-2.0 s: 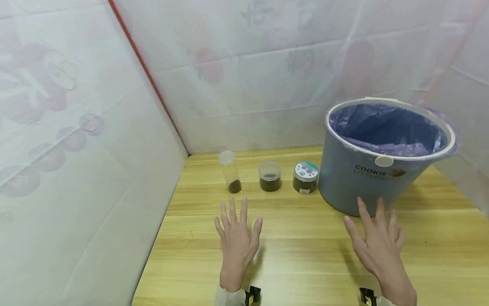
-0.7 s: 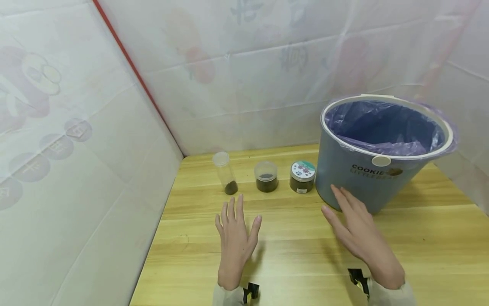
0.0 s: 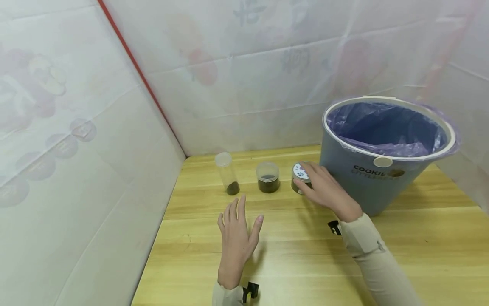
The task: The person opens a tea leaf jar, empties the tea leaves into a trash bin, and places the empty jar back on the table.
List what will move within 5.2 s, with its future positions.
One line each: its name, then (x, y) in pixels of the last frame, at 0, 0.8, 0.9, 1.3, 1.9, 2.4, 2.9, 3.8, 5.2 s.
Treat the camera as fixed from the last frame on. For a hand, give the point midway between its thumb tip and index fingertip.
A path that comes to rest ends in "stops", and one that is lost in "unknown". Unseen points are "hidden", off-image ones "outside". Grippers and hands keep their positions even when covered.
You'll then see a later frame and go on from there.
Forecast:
clear plastic tea jar with small label: (298, 184) (301, 188) (301, 188) (301, 187) (291, 182) (276, 191) (279, 203) (282, 204) (286, 202)
white and teal patterned lid: (302, 171) (299, 171) (298, 172) (299, 172) (292, 168) (283, 174) (285, 185) (291, 190) (298, 191)
left hand: (256, 208) (255, 218) (255, 219) (257, 219) (257, 211) (272, 198) (289, 197) (290, 202) (293, 201)
right hand: (302, 171) (294, 169) (294, 169) (297, 168) (289, 166) (275, 172) (273, 182) (280, 194) (299, 177)

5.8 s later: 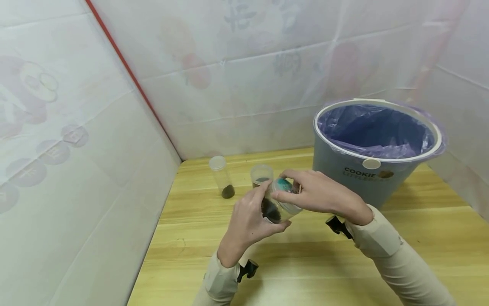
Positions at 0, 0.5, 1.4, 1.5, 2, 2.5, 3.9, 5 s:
clear plastic tea jar with small label: (276, 206) (276, 209) (266, 206) (266, 206) (264, 207) (263, 207) (259, 185) (309, 131)
white and teal patterned lid: (287, 190) (290, 197) (287, 173) (286, 173) (287, 180) (288, 182) stops
left hand: (285, 204) (286, 207) (273, 209) (273, 209) (270, 209) (269, 209) (266, 186) (311, 131)
right hand: (279, 192) (282, 203) (286, 173) (287, 173) (289, 179) (289, 182) (282, 178) (404, 131)

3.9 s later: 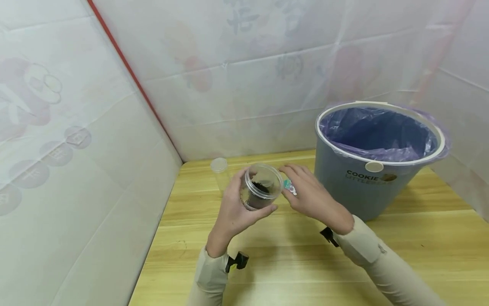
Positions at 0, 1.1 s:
clear plastic tea jar with small label: (261, 187) (311, 133)
left hand: (268, 188) (314, 133)
right hand: (284, 180) (407, 134)

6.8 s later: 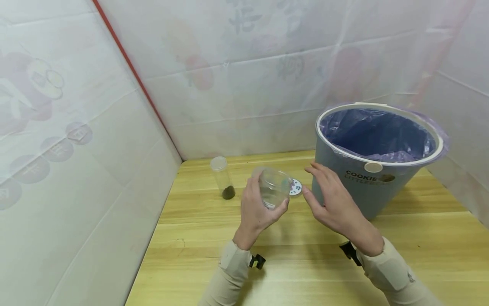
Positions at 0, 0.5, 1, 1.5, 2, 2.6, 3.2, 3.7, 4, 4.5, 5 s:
clear plastic tea jar with small label: hidden (284, 198) (290, 203) (295, 203) (297, 204) (298, 212) stops

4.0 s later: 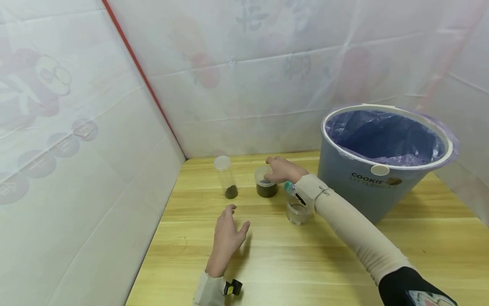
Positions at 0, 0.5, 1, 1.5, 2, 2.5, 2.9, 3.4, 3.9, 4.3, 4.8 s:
plain clear plastic tea jar: (267, 186) (267, 186) (267, 187) (267, 185) (267, 187) (267, 197) (270, 200) (272, 202) (272, 206) (273, 207) (273, 203)
translucent plastic lid: (265, 173) (265, 174) (265, 175) (268, 172) (270, 173) (272, 181) (274, 186) (279, 191) (282, 201) (287, 203) (282, 195)
left hand: (245, 218) (243, 219) (242, 217) (248, 210) (260, 195) (273, 194) (278, 196) (278, 199) (278, 202) (279, 205) (278, 201)
right hand: (268, 169) (262, 173) (262, 176) (267, 173) (269, 173) (269, 180) (271, 184) (273, 188) (278, 199) (288, 219) (285, 178)

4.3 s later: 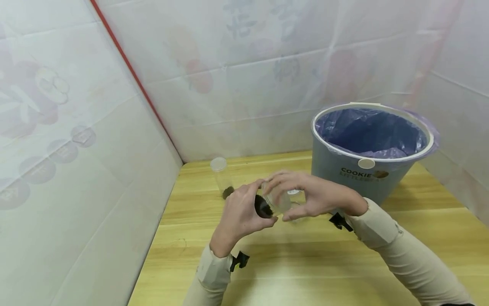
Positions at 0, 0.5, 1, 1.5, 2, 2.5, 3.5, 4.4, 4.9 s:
plain clear plastic tea jar: (267, 203) (266, 199) (266, 200) (258, 195) (252, 199) (244, 202) (242, 202) (243, 196) (254, 188)
translucent plastic lid: (278, 196) (275, 191) (275, 193) (274, 180) (264, 167) (255, 169) hidden hidden hidden
left hand: (273, 201) (272, 197) (273, 199) (264, 197) (256, 200) (249, 204) (246, 204) (248, 198) (258, 189)
right hand: (281, 214) (278, 175) (269, 183) (268, 180) (263, 168) (255, 168) (253, 188) (249, 164) (268, 145)

